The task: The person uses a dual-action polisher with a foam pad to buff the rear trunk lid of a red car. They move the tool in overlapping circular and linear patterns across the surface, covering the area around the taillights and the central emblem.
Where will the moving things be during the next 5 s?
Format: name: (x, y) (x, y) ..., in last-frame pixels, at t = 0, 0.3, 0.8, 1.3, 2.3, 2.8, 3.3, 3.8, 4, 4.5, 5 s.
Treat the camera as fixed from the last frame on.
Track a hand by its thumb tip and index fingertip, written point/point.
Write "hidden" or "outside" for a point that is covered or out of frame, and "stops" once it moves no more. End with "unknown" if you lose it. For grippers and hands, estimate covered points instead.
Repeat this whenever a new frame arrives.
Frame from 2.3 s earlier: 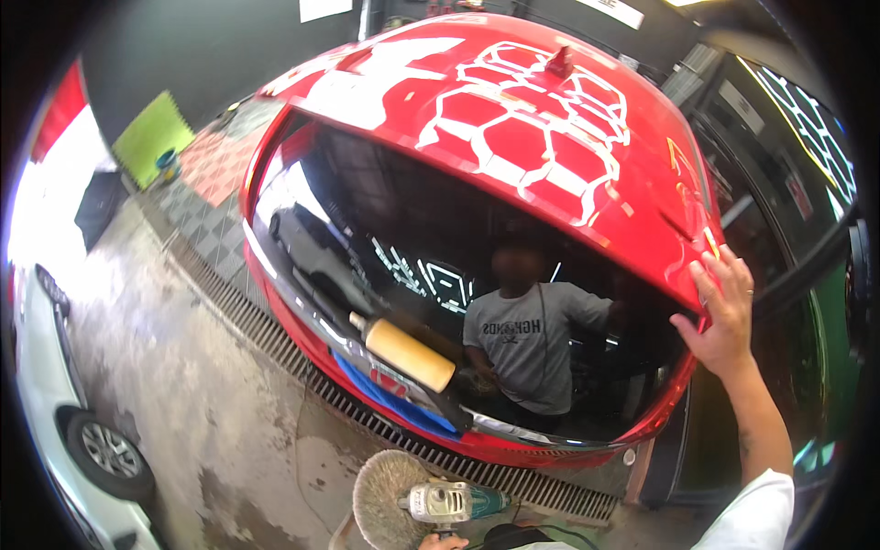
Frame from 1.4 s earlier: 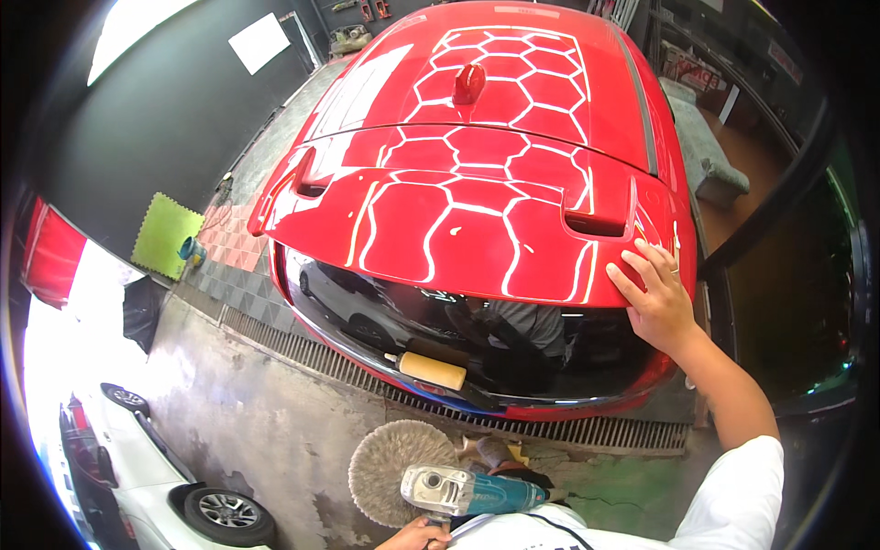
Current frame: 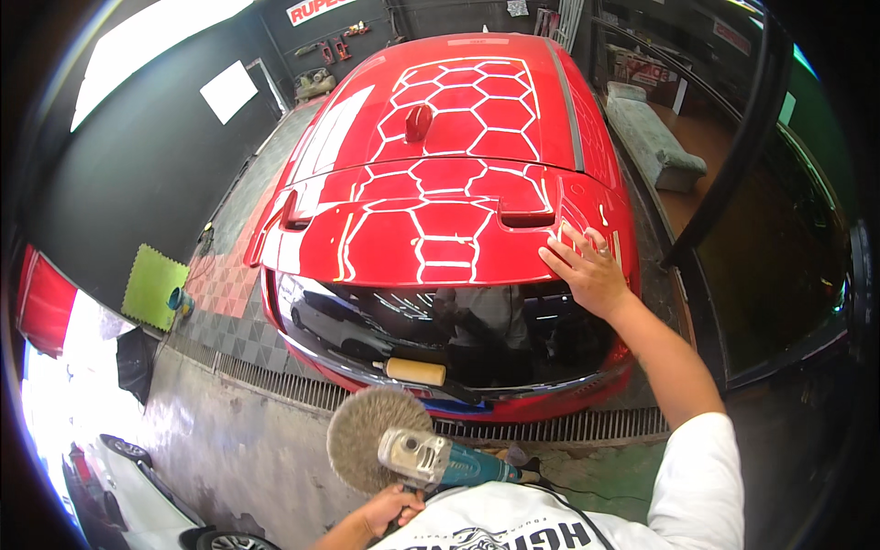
teal polisher with wool pad: (419, 455) (469, 441) (696, 414) (724, 434) (684, 326) (659, 266) (663, 245) (667, 262) (659, 318) (672, 258) (649, 293)
left hand: (422, 503)/(418, 504) (454, 511)/(446, 507) (656, 472)/(631, 498) (669, 534)/(689, 505) (710, 354)/(709, 348) (677, 268)/(683, 279) (676, 241)/(686, 256) (685, 250)/(692, 268) (688, 333)/(685, 333) (695, 249)/(692, 263) (680, 298)/(686, 307)
right hand: (570, 269)/(548, 251) (565, 494)/(562, 436) (618, 493)/(632, 480) (642, 515)/(640, 506) (709, 452)/(667, 475) (715, 358)/(687, 388) (726, 321)/(698, 350) (737, 324)/(711, 357) (725, 412)/(692, 433) (719, 320)/(688, 347) (722, 390)/(687, 409)

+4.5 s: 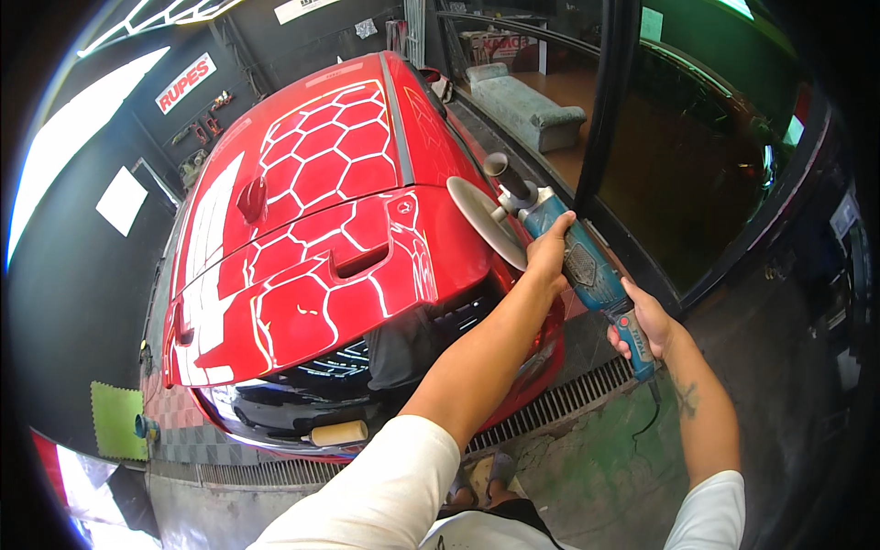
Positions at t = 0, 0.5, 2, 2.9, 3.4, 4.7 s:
teal polisher with wool pad: (547, 231) (510, 291) (392, 311) (382, 319) (478, 316) (388, 351)
left hand: (570, 211)/(575, 226) (539, 288)/(560, 290) (348, 292)/(419, 292) (337, 309)/(415, 307) (478, 301)/(520, 303) (356, 340)/(413, 333)
right hand: (627, 274)/(602, 316) (645, 361)/(613, 391) (449, 478)/(462, 387) (454, 483)/(462, 390) (567, 492)/(563, 414) (471, 527)/(484, 425)

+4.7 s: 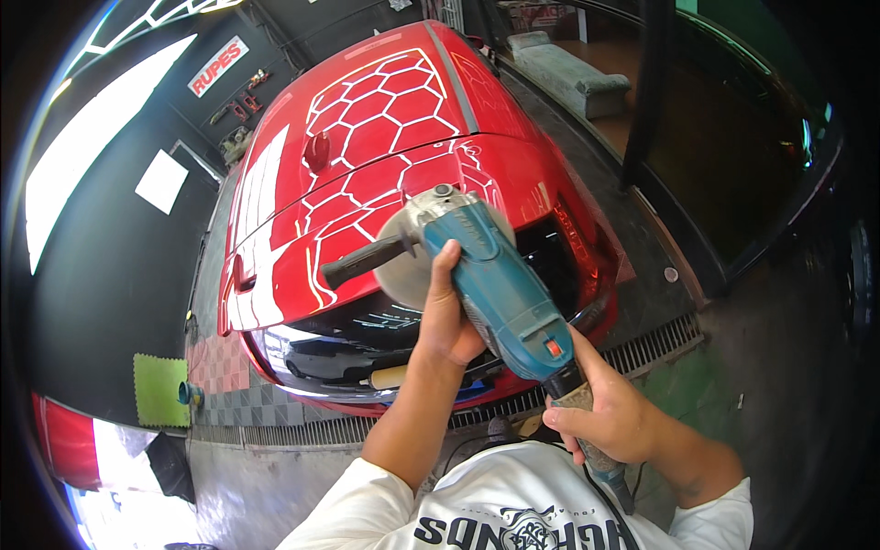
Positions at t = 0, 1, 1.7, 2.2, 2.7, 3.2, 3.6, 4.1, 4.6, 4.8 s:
teal polisher with wool pad: (470, 254) (591, 233) (513, 323) (523, 298) (559, 271) (544, 284) (479, 323) (538, 299) (501, 336) (473, 348)
left hand: (439, 248)/(489, 247) (605, 224)/(612, 242) (556, 369)/(552, 344) (541, 344)/(528, 318) (566, 318)/(571, 287) (564, 332)/(543, 289) (493, 372)/(480, 336) (545, 347)/(534, 299) (528, 371)/(532, 325) (504, 368)/(509, 320)
right hand: (543, 425)/(553, 331) (618, 373)/(622, 330) (518, 417)/(523, 398) (478, 392)/(481, 384) (507, 377)/(497, 365) (497, 388)/(492, 378) (440, 399)/(440, 392) (505, 373)/(510, 364) (546, 373)/(547, 350) (532, 374)/(532, 353)

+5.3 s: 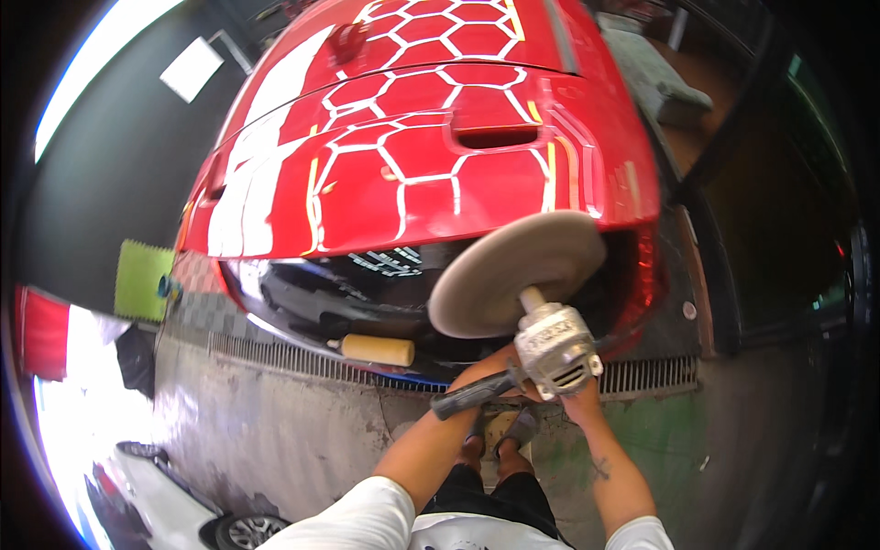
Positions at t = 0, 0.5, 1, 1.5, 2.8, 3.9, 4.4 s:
teal polisher with wool pad: (550, 337) (461, 361) (387, 363) (478, 346) (504, 356) (254, 269) (356, 189)
left hand: (541, 407)/(564, 343) (456, 423)/(471, 348) (395, 419)/(407, 334) (471, 437)/(495, 335) (532, 429)/(540, 366) (227, 260)/(313, 219) (331, 155)/(420, 148)
right hand: (553, 381)/(563, 358) (548, 400)/(551, 374) (507, 395)/(513, 375) (556, 408)/(567, 386) (603, 411)/(612, 396) (339, 506)/(387, 443) (454, 403)/(466, 396)

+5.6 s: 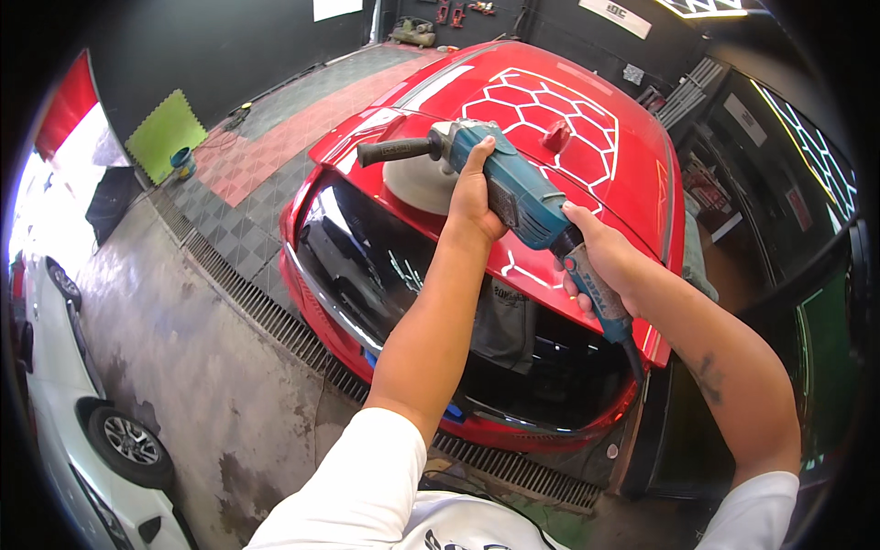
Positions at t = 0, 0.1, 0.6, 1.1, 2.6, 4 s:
teal polisher with wool pad: (492, 172) (486, 168) (469, 210) (577, 258) (411, 136) (411, 140)
left hand: (491, 136)/(505, 144) (483, 138)/(497, 145) (464, 184)/(486, 191) (607, 261)/(618, 269) (395, 107)/(416, 111) (390, 111)/(414, 115)
right hand: (569, 204)/(566, 267) (564, 205)/(562, 267) (539, 292)/(525, 334) (660, 387)/(651, 386) (465, 177)/(490, 185) (464, 186)/(489, 190)

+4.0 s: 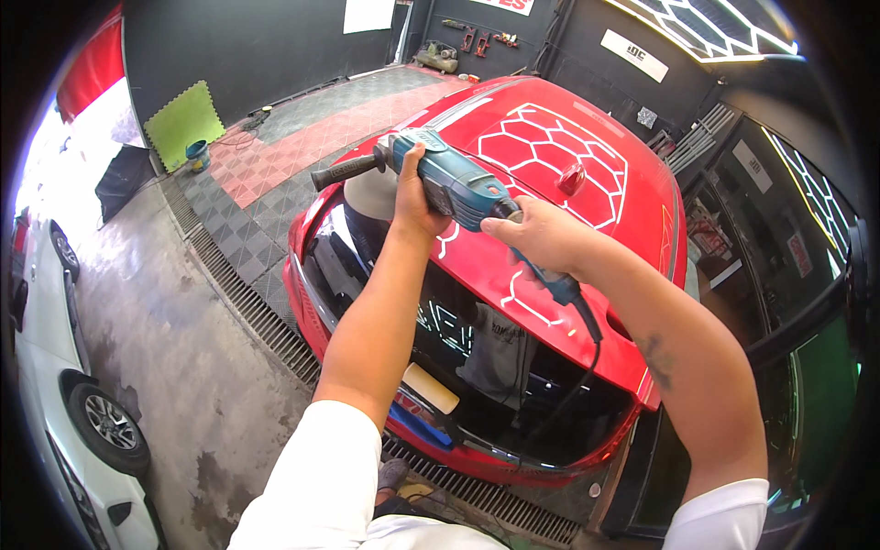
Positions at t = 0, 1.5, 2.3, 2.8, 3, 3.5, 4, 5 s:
teal polisher with wool pad: (437, 173) (576, 248) (515, 208) (609, 364) (629, 396) (474, 281) (637, 384) (645, 334)
left hand: (420, 141)/(441, 147) (582, 226)/(593, 235) (507, 173)/(526, 184) (636, 371)/(631, 370) (659, 412)/(650, 406) (444, 234)/(479, 249) (641, 372)/(642, 382) (626, 283)/(636, 299)
right hand: (486, 226)/(508, 231) (642, 342)/(641, 338) (572, 280)/(580, 281) (642, 503)/(644, 477) (645, 537)/(646, 510) (498, 445)/(486, 399) (627, 530)/(622, 503) (641, 441)/(620, 422)

